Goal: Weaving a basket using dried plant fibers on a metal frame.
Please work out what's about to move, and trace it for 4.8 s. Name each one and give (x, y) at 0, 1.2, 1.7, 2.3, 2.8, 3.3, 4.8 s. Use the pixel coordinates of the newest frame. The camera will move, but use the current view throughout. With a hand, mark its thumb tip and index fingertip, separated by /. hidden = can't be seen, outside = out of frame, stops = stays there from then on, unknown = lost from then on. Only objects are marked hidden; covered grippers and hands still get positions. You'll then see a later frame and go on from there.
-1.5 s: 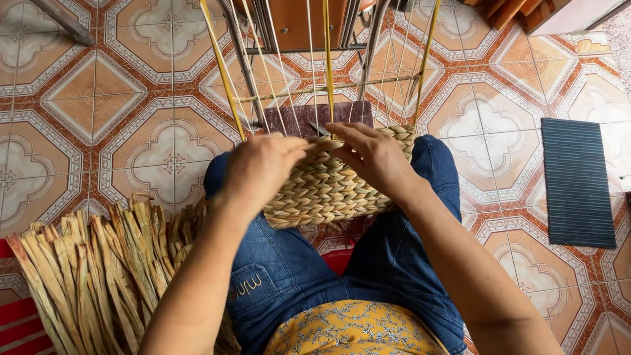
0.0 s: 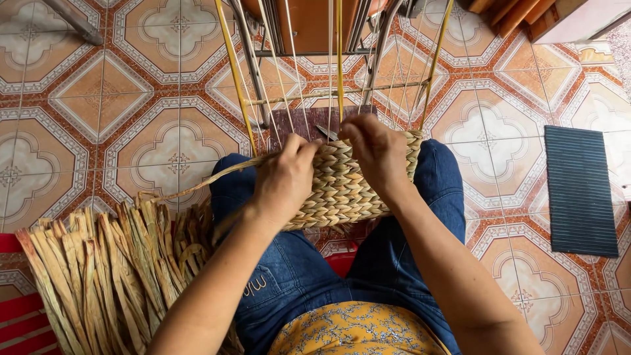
dried fiber strand with thin tip: (222, 174) (213, 170) (291, 150) (281, 77) (208, 173) (239, 145) (207, 178)
dried tan fiber strand: (225, 227) (290, 157) hidden hidden (286, 170) hidden hidden
left hand: (310, 158)/(315, 147) (282, 152)/(276, 148) (282, 150)/(278, 148) (307, 142)/(300, 142) (284, 169)/(272, 155) (278, 157)/(265, 151) (260, 173)/(262, 158)
right hand: (339, 133)/(339, 127) (313, 138)/(314, 137) (305, 142)/(304, 132) (308, 133)/(307, 131) (299, 135)/(302, 133) (282, 145)/(285, 140) (287, 136)/(283, 125)

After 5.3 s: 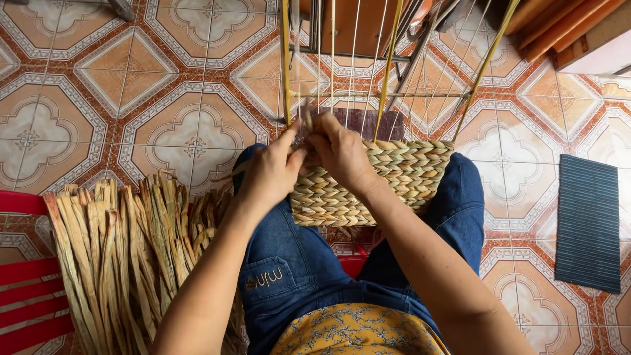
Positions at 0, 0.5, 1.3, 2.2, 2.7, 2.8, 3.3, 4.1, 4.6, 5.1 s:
dried fiber strand with thin tip: (304, 123) (285, 132) (251, 147) (302, 76) (227, 136) (221, 129) (254, 147) (245, 118) (264, 118) (257, 136)
dried tan fiber strand: hidden hidden (271, 164) (279, 167) (254, 172) (255, 172) (275, 176) hidden hidden (343, 38)
left hand: (303, 148)/(299, 129) (282, 145)/(270, 132) (272, 176)/(263, 163) (283, 120)/(290, 117) (176, 122)/(189, 117) (171, 132)/(193, 132) (296, 182)/(278, 164) (281, 142)/(290, 135) (290, 136)/(297, 132) (278, 131)/(292, 131)
right hand: (312, 135)/(314, 133) (303, 138)/(304, 138) (309, 141)/(304, 132) (298, 125)/(300, 124) (301, 134)/(299, 126) (303, 131)/(301, 125) (274, 141)/(278, 133) (291, 117)/(287, 114) (306, 124)/(310, 111) (310, 134)/(310, 126)

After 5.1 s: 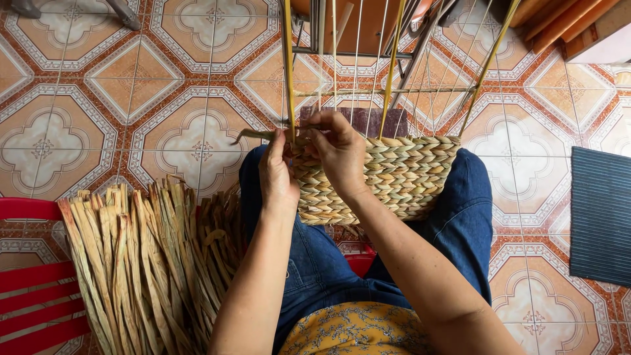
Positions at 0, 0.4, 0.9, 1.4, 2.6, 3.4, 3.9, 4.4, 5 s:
dried fiber strand with thin tip: (258, 135) (247, 136) (338, 178) (290, 138) (326, 151) (331, 145) (330, 148) (330, 149) (325, 145)
dried tan fiber strand: (340, 35) (311, 152) (322, 59) hidden (284, 72) (313, 65) (331, 61) stops
left hand: (279, 130)/(293, 129) (278, 133)/(292, 133) (302, 137)/(309, 135) (297, 138)/(295, 131) (315, 133)/(317, 133) (321, 130)/(320, 129) (238, 129)/(240, 121) (179, 229)/(170, 228) (317, 170)/(321, 163)
right hand: (309, 131)/(309, 123) (325, 155)/(323, 136) (309, 191)/(296, 181) (312, 130)/(315, 124) (341, 155)/(329, 141) (338, 136)/(343, 125) (354, 142)/(364, 138) (353, 143)/(361, 138) (355, 152)/(353, 138)

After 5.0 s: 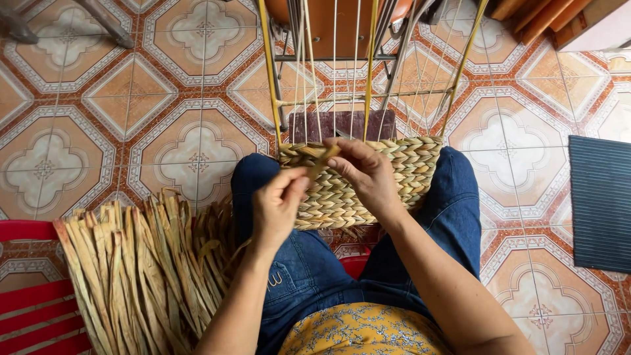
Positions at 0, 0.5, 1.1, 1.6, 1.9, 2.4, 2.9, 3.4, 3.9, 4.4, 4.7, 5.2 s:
dried fiber strand with thin tip: (306, 154) (342, 172) (330, 180) (320, 157) (354, 98) (285, 140) (305, 117) (311, 116) hidden hidden hidden hidden
dried tan fiber strand: (301, 69) (322, 40) hidden hidden hidden hidden hidden hidden hidden hidden hidden hidden
long dried fiber strand: (317, 168) (362, 168) (417, 168) (411, 156) (426, 172) (330, 163) (349, 180) (359, 184) (423, 220) (427, 115) (405, 78) (437, 166)
left hand: (299, 178)/(303, 171) (308, 144)/(303, 137) (300, 159)/(295, 156) (309, 138)/(305, 134) (310, 141)/(307, 142) (317, 140)/(317, 142) (317, 144)/(320, 142) (320, 145)/(324, 144) (320, 132)/(315, 125) (329, 144)/(325, 145) (324, 139)/(322, 131) (335, 140)/(341, 139)
right hand: (335, 159)/(333, 145) (426, 122)/(418, 121) (310, 147)/(311, 129) (327, 169)/(336, 161) (332, 140)/(330, 138) (330, 149)/(325, 132) (327, 146)/(334, 138) (373, 145)/(374, 146) (340, 173)/(354, 147) (342, 145)/(344, 141) (339, 125)/(338, 111) (351, 145)/(354, 126)

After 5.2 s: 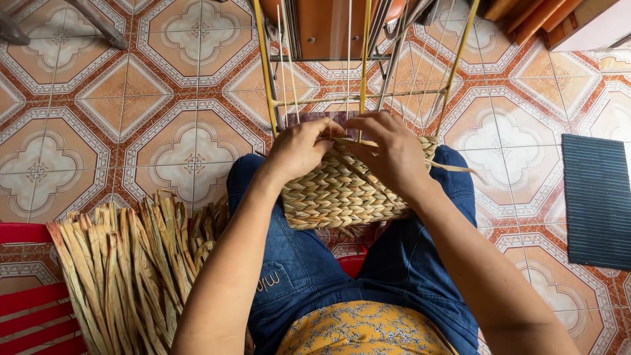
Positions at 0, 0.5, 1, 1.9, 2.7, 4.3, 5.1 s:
long dried fiber strand: (434, 165) (431, 158) (435, 173) (440, 188) (438, 189) (406, 168) (443, 184)
long pale green-tan fiber strand: hidden hidden hidden hidden hidden (579, 156) (439, 152)
left hand: (332, 139)/(337, 138) (325, 136)/(321, 124) (337, 137)/(334, 136) (298, 151)/(297, 134) (179, 249)/(174, 254) (345, 139)/(339, 130) (340, 150)/(336, 150)
right hand: (348, 144)/(351, 125) (350, 159)/(360, 150) (357, 134)/(356, 131) (372, 143)/(381, 140) (371, 144)/(378, 141) outside (345, 142)/(353, 135)

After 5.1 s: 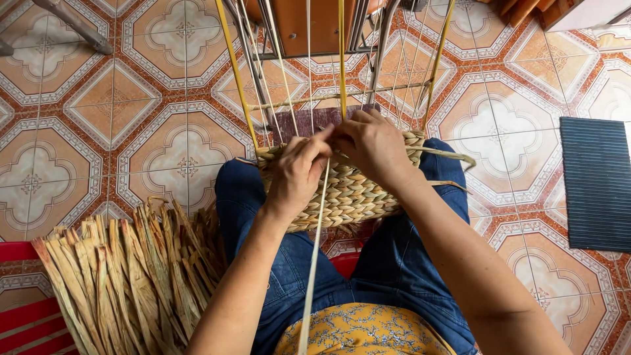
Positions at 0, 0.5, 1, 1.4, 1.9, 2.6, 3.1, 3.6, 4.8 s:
long dried fiber strand: (434, 182) (351, 148) (369, 76) (361, 72) (327, 84) (442, 145) hidden hidden hidden
long pale green-tan fiber strand: (429, 150) (444, 158) (433, 161) (438, 211) (380, 176) (370, 164) (468, 116) (431, 132) (410, 105)
left hand: (327, 152)/(322, 152) (336, 141)/(334, 137) (337, 147)/(332, 146) (336, 132)/(338, 130) (341, 137)/(340, 138) (340, 145)/(352, 125) (348, 134)/(351, 135) (356, 126)/(356, 127) (366, 132)/(364, 136)
right hand: (332, 143)/(340, 135) (367, 150)/(374, 150) (342, 132)/(343, 121) (354, 124)/(348, 112) (359, 132)/(357, 128) (387, 171)/(389, 152) (377, 144)/(373, 136) (400, 140)/(386, 142) (390, 140)/(385, 130)

